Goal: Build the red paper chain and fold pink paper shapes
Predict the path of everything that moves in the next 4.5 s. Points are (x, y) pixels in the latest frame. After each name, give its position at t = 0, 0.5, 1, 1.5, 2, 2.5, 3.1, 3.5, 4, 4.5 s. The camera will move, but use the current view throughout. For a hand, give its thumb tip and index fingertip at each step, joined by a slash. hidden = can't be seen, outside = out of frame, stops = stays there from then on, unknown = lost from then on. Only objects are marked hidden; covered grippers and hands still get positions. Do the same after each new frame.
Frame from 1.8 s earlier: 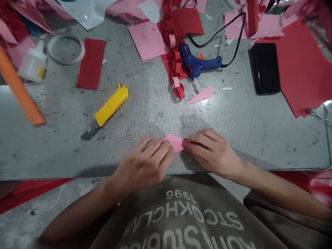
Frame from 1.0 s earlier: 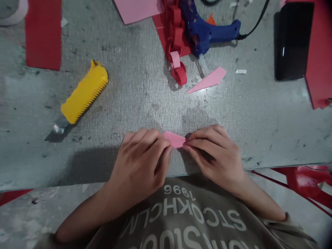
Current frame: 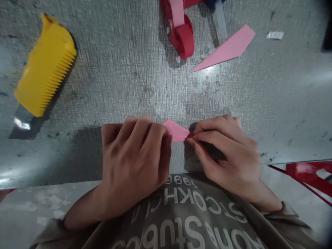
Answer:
folded pink paper kite shape: (172, 131) (173, 130) (173, 130) (173, 130) (175, 131) (176, 132) (175, 135) (176, 137) stops
left hand: (166, 139)/(165, 145) (168, 136)/(165, 140) (166, 135)/(164, 140) (167, 136)/(164, 138) (167, 134)/(164, 140) (169, 136)/(165, 141) (158, 140)/(165, 141) (158, 142)/(162, 141) (156, 141)/(166, 139) (156, 140)/(165, 137)
right hand: (194, 138)/(191, 144) (194, 137)/(192, 146) (194, 137)/(193, 146) (195, 138)/(193, 146) (210, 144)/(205, 149) (195, 142)/(199, 143) (197, 148)/(205, 142) (194, 157)/(198, 150) (197, 158)/(198, 151) (194, 161)/(195, 161)

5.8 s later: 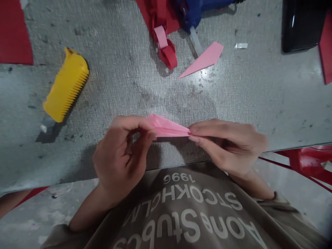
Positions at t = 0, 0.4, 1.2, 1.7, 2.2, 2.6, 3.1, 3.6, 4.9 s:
folded pink paper kite shape: (165, 127) (166, 128) (166, 128) (166, 128) (171, 126) (168, 108) (165, 90) (164, 89) (166, 67)
left hand: (150, 129)/(154, 125) (150, 131)/(155, 130) (151, 131)/(157, 129) (150, 130)/(159, 129) (154, 131)/(155, 127) (168, 121)/(160, 98) (170, 98)/(159, 123) (164, 98)/(162, 119) (166, 87)/(157, 113)
right hand: (191, 139)/(189, 137) (187, 139)/(188, 134) (189, 140)/(185, 137) (190, 137)/(187, 139) (179, 144)/(181, 139) (181, 129)/(186, 134) (176, 99)/(185, 111) (180, 97)/(179, 103) (177, 60)/(185, 86)

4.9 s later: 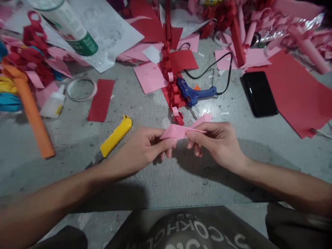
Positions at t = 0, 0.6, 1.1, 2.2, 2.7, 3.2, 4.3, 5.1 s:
folded pink paper kite shape: (178, 132) (174, 132) (171, 135) (169, 135) (168, 133) (169, 135) (169, 137) (167, 139)
left hand: (178, 141)/(170, 155) (174, 139)/(171, 153) (172, 141)/(169, 153) (170, 142)/(167, 154) (169, 140)/(165, 153) (169, 142)/(165, 154) (170, 145)/(165, 157) (176, 143)/(168, 153)
right hand: (185, 135)/(189, 143) (182, 138)/(181, 139) (190, 135)/(189, 138) (200, 119)/(191, 130) (191, 134)/(191, 130) (190, 134)/(189, 135) (190, 139)/(187, 140) (181, 146)/(182, 146)

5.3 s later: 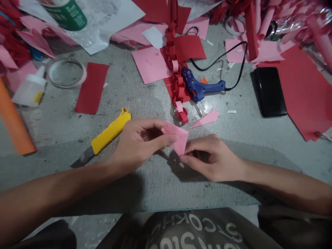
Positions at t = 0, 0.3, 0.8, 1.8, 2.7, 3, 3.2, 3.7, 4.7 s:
folded pink paper kite shape: (177, 137) (177, 149) (174, 152) (172, 148) (173, 149) (173, 146) (173, 146) (173, 148) (175, 149)
left hand: (179, 137)/(171, 139) (183, 146)/(180, 146) (173, 146)/(171, 144) (158, 153)/(165, 156) (163, 155)/(159, 160) (166, 150)/(166, 154) (168, 148)/(167, 153) (167, 147)/(166, 152) (172, 146)/(176, 144)
right hand: (183, 157)/(187, 162) (194, 146)/(184, 143) (184, 160)/(181, 162) (183, 155)/(178, 157) (184, 155)/(181, 159) (183, 150)/(178, 154) (183, 148)/(176, 151) (186, 153)/(179, 156) (181, 152)/(182, 154)

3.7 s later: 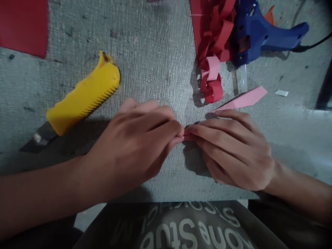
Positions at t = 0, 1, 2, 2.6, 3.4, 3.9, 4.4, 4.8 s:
folded pink paper kite shape: (186, 136) (195, 144) (196, 131) (196, 134) (196, 135) (195, 132) (194, 132) (197, 131)
left hand: (180, 135)/(175, 141) (194, 141)/(201, 138) (197, 122)/(195, 129) (189, 112)/(188, 120) (182, 108)/(184, 116) (175, 102)/(187, 112) (180, 102)/(178, 113) (182, 104)/(186, 111)
right hand: (202, 145)/(193, 148) (204, 148)/(202, 149) (182, 156)/(188, 158) (184, 158)/(189, 160) (184, 151)/(190, 158) (184, 150)/(192, 159) (187, 143)/(192, 156) (185, 150)/(191, 158)

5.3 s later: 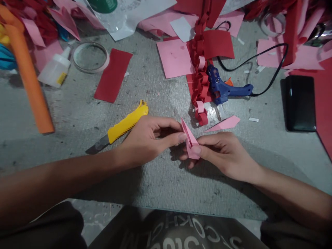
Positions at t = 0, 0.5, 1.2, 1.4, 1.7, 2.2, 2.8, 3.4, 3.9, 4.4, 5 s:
folded pink paper kite shape: (191, 142) (191, 142) (190, 142) (189, 142) (189, 144) (189, 146) (190, 147) stops
left hand: (187, 137)/(189, 140) (192, 145)/(189, 149) (191, 144)/(188, 147) (191, 145)/(188, 147) (191, 139)/(187, 148) (192, 141)/(188, 152) (186, 137)/(188, 145) (187, 133)/(185, 141) (184, 132)/(187, 136) (184, 131)/(184, 135) (179, 122)/(182, 129)
right hand: (188, 150)/(184, 158) (190, 146)/(186, 161) (185, 157)/(181, 158) (184, 156)/(183, 162) (184, 156)/(185, 165) (181, 161)/(184, 168) (184, 160)/(186, 169) (183, 163)/(186, 171) (184, 164)/(187, 171) (186, 166)/(188, 173) (185, 167)/(189, 173)

